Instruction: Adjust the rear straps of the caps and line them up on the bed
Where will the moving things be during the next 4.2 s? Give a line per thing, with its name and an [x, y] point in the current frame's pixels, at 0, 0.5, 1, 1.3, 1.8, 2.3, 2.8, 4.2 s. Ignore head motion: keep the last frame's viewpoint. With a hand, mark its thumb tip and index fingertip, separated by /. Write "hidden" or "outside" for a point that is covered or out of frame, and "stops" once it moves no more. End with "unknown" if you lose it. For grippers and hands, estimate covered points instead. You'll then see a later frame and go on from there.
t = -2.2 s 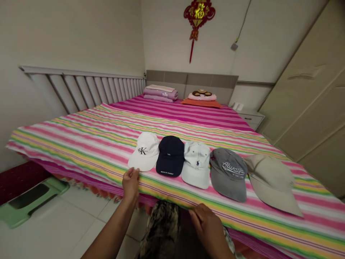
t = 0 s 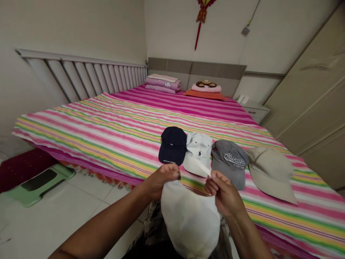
white CK cap: [191, 218] [160, 177] [140, 136] [142, 144] [142, 142] [142, 142] [142, 142] hidden
navy blue cap: [173, 145] [173, 145] [171, 139] [183, 140] [176, 184] [185, 197] [185, 198] [149, 143]
right hand: [211, 174]/[212, 181] [190, 155]/[187, 161] [178, 151]/[180, 155] [193, 161]/[195, 159] [204, 170]/[195, 163] [196, 167]/[196, 175] [193, 166]/[194, 175] unknown

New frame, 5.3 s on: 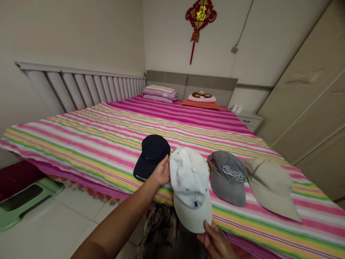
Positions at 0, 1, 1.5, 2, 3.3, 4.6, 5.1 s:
pale blue-white polo logo cap: [190, 186] outside [175, 256] [168, 248] [151, 158] [154, 161] [154, 161]
gray Always cap: [229, 176] [229, 176] [229, 176] [229, 176] [229, 176] [190, 208] [188, 227]
left hand: [171, 156]/[180, 159] [188, 200]/[190, 201] [179, 193]/[182, 194] [175, 190]/[173, 190] [156, 161]/[158, 148] [189, 180]/[195, 183] [203, 208]/[204, 207]
right hand: [202, 221]/[199, 217] [203, 202]/[202, 206] [196, 197]/[197, 202] [190, 193]/[193, 199] unknown

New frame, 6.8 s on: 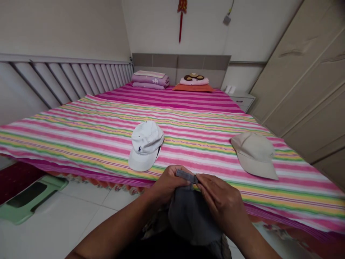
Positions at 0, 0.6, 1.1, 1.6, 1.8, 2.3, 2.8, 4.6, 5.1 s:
gray Always cap: [192, 214] [193, 216] [193, 211] [191, 209] [191, 208] [193, 208] [186, 202] [144, 147] [144, 147]
beige cap: [254, 154] [254, 154] [254, 154] [254, 154] [254, 154] [254, 154] [254, 154] [254, 152] [206, 152]
left hand: [192, 183]/[191, 177] [198, 181]/[192, 178] [193, 179]/[190, 179] [190, 177]/[188, 177] [192, 178]/[188, 177] [191, 177]/[186, 176] [175, 167]/[170, 167] [167, 173]/[171, 166] [172, 142]/[181, 144]
right hand: [202, 186]/[195, 177] [203, 183]/[194, 178] [200, 180]/[194, 182] [198, 181]/[192, 174] [200, 181]/[195, 178] [201, 173]/[200, 172] [203, 166]/[207, 175] [273, 163]/[267, 161] [215, 179]/[212, 175]

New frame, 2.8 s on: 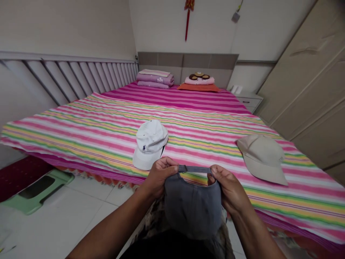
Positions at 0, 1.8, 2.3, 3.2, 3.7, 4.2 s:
gray Always cap: [193, 205] [149, 146] stops
beige cap: [263, 158] [262, 156] [212, 153] [197, 214] [196, 214] [173, 204]
left hand: [181, 168]/[176, 167] [171, 173]/[176, 166] [178, 142]/[186, 145] [197, 181]/[198, 182] [192, 182]/[190, 184] [158, 164]/[159, 170]
right hand: [210, 168]/[213, 178] [283, 168]/[276, 166] [221, 182]/[217, 177] [206, 179]/[205, 185] [209, 177]/[210, 182] [201, 172]/[194, 169]

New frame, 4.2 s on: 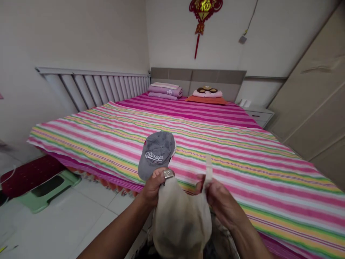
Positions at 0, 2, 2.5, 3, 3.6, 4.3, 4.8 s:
beige cap: [181, 217] [157, 152] [159, 149] [159, 148] [161, 148] stops
left hand: [168, 174]/[168, 180] [148, 159]/[143, 150] [151, 152]/[147, 146] [150, 155]/[148, 152] [154, 155]/[151, 154] [159, 216]/[160, 210] [173, 175]/[173, 193]
right hand: [211, 186]/[203, 183] [165, 168]/[168, 166] [167, 158]/[166, 160] [167, 161]/[167, 162] [168, 163]/[170, 162] [173, 220]/[169, 219] [208, 184]/[204, 198]

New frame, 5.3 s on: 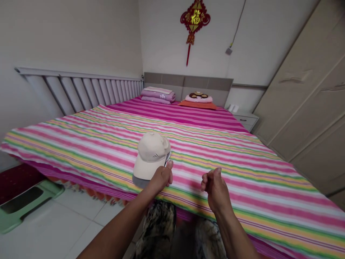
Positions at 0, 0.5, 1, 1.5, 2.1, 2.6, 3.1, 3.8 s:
beige cap: [151, 154] [151, 155] [150, 151] [182, 188] [190, 220] [190, 239] [189, 246] [191, 243]
left hand: [171, 160]/[171, 184] [144, 177]/[147, 183] [144, 169]/[142, 164] [157, 205]/[164, 197] [165, 191]/[172, 186] [179, 199]/[184, 191] [193, 201]/[187, 192] [187, 202]/[188, 190]
right hand: [219, 167]/[208, 180] [178, 190]/[178, 190] [175, 193]/[176, 200] [206, 183]/[199, 172] [225, 221]/[212, 210] [232, 222]/[223, 215] [226, 208]/[216, 205] [210, 194]/[210, 201]

